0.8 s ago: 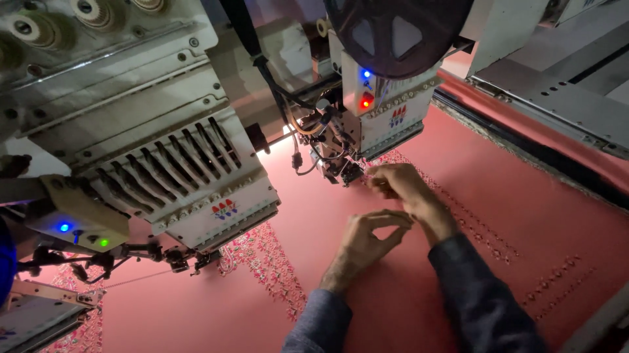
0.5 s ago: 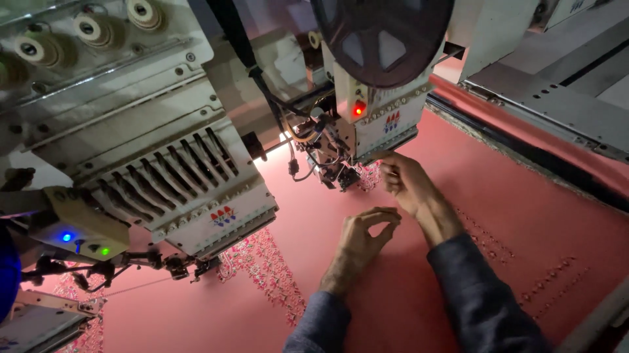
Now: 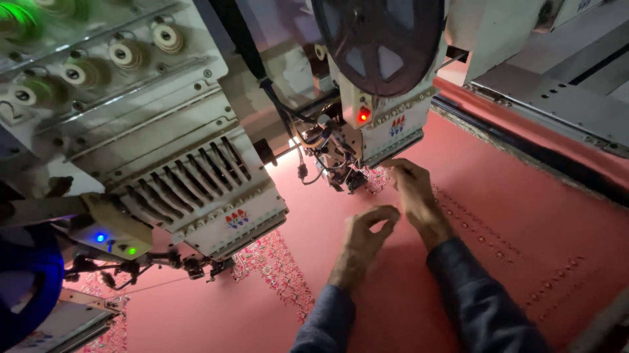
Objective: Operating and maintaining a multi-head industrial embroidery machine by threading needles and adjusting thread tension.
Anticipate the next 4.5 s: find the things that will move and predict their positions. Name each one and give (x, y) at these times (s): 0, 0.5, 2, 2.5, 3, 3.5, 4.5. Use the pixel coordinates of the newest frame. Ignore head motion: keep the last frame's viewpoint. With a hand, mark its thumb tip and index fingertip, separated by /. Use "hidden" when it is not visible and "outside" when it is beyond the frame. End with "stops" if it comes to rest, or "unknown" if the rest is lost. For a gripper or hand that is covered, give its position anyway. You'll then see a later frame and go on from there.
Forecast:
left hand: (389, 220)/(394, 216) (344, 265)/(340, 271) unknown
right hand: (392, 173)/(384, 163) (370, 212)/(358, 207) outside/(287, 335) unknown

